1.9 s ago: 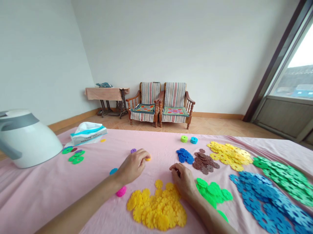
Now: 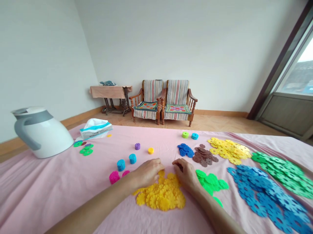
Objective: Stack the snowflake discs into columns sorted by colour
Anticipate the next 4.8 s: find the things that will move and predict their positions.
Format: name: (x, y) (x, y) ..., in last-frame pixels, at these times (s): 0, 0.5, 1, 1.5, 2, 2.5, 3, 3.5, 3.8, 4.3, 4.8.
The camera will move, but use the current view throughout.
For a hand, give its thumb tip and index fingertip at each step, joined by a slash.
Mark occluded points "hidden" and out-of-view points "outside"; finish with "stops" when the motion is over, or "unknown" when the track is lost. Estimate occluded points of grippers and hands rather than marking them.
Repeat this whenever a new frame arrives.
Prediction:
yellow snowflake disc: (161, 174) (161, 174) (163, 173) (153, 153) (150, 150) stops
pile of yellow snowflake discs: (162, 194) (162, 194) (162, 194) (162, 194) (162, 194) (162, 194) (162, 194) (162, 194) (156, 193) (155, 184) (151, 175)
left hand: (156, 176)/(163, 176) (149, 178)/(154, 182) (152, 203)/(149, 215) (155, 209)/(148, 215) (155, 207)/(149, 217) (149, 209)/(144, 217) (149, 209)/(145, 217) (149, 206)/(146, 216) (147, 200)/(150, 204) (150, 195)/(158, 186) (141, 197)/(146, 201)
right hand: (177, 166)/(173, 166) (172, 173)/(167, 169) (166, 175)/(163, 172) (154, 151)/(155, 151) (153, 148)/(153, 148) (155, 170)/(152, 170) (151, 185)/(145, 182) (150, 176)/(146, 176) (159, 194)/(156, 175) (162, 195)/(160, 170) (161, 169)/(157, 165)

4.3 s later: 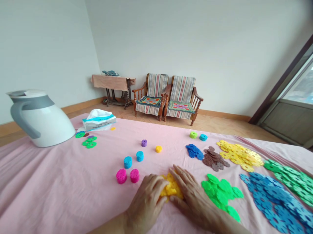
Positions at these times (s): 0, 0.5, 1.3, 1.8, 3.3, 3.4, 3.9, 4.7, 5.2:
pile of yellow snowflake discs: (171, 188) (168, 179) (164, 178) stops
yellow snowflake disc: hidden hidden (160, 168) (164, 146) (157, 147) (157, 147) (157, 147) (157, 147) hidden
yellow snowflake disc: hidden hidden hidden hidden hidden hidden hidden (160, 169) (159, 145)
left hand: (162, 198)/(171, 189) (153, 200)/(158, 205) (153, 201)/(159, 203) (153, 201)/(159, 204) (151, 203)/(158, 203) (151, 203)/(158, 203) (152, 202)/(158, 204) (154, 202)/(160, 204) (151, 204)/(158, 203)
right hand: (174, 198)/(171, 171) (173, 170)/(167, 165) (165, 177)/(161, 172) (164, 150)/(164, 146) (164, 152)/(159, 145) (164, 152)/(159, 145) (164, 157)/(161, 156) (167, 175)/(162, 170) (161, 148)/(160, 144)

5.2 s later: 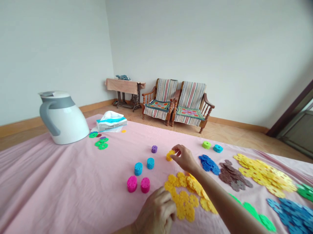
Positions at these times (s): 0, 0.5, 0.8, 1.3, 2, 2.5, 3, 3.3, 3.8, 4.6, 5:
yellow snowflake disc: hidden hidden hidden (183, 177) (173, 156) (170, 154) (169, 154) (169, 154) (169, 154) hidden hidden
yellow snowflake disc: hidden hidden hidden hidden hidden hidden (181, 176) (181, 176) (180, 173) (173, 154) (171, 154)
yellow snowflake disc: hidden hidden hidden hidden hidden hidden hidden hidden hidden (171, 159) (169, 168)
right hand: (173, 156)/(173, 152) (170, 158)/(171, 153) (171, 158)/(171, 153) (189, 184)/(183, 177) (175, 159)/(174, 155) (171, 157)/(171, 153) (178, 159)/(177, 156) (189, 178)/(180, 172) (184, 176)/(180, 173) (175, 156)/(174, 155) (174, 157)/(174, 155)

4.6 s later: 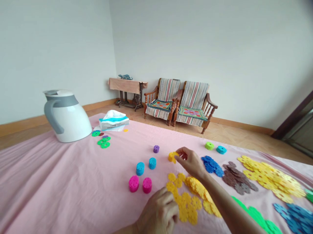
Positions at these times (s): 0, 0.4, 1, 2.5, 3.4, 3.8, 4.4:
yellow snowflake disc: (174, 159) (172, 168) (172, 168) (179, 160) (176, 188) (177, 185) (172, 154)
yellow snowflake disc: hidden hidden hidden hidden (172, 194) (172, 195) (175, 211)
left hand: (165, 220)/(175, 222) (165, 219)/(175, 223) (164, 218)/(175, 222) (166, 220)/(175, 223) (176, 190)/(172, 200) (174, 189)/(172, 201) (179, 214)/(178, 224)
right hand: (177, 157)/(176, 155) (176, 158)/(176, 155) (173, 156)/(174, 154) (182, 159)/(183, 160) (180, 194)/(177, 185) (181, 191)/(176, 179) (174, 157)/(173, 153)

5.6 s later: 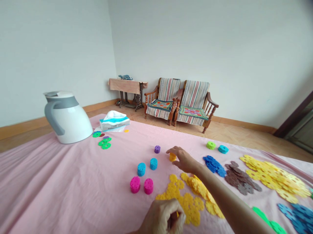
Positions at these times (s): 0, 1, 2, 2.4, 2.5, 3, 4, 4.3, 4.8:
yellow snowflake disc: hidden hidden hidden (198, 174) (198, 174) (197, 174) (194, 165) stops
right hand: (174, 163)/(167, 155) (185, 161)/(179, 157) (186, 164)/(177, 162) (204, 170)/(196, 166) (209, 177)/(199, 171) (201, 177)/(197, 174) (197, 170)/(191, 165) (195, 169)/(194, 167) (195, 169)/(195, 166)

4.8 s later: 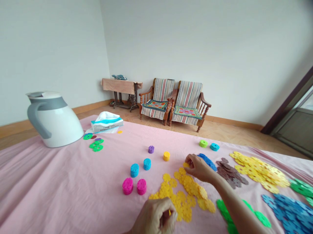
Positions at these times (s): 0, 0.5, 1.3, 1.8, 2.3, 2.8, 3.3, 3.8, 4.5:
yellow snowflake disc: (186, 165) (175, 153) (167, 152) stops
yellow snowflake disc: hidden hidden hidden hidden (182, 171) (180, 169) (181, 170) (180, 163) (179, 164)
right hand: (188, 168)/(187, 165) (175, 155)/(175, 153) (167, 155)/(168, 152) (167, 156)/(168, 153) (183, 163)/(179, 163) (183, 171)/(179, 168) (184, 161)/(181, 161) (183, 166)/(180, 163) (182, 167)/(180, 162)

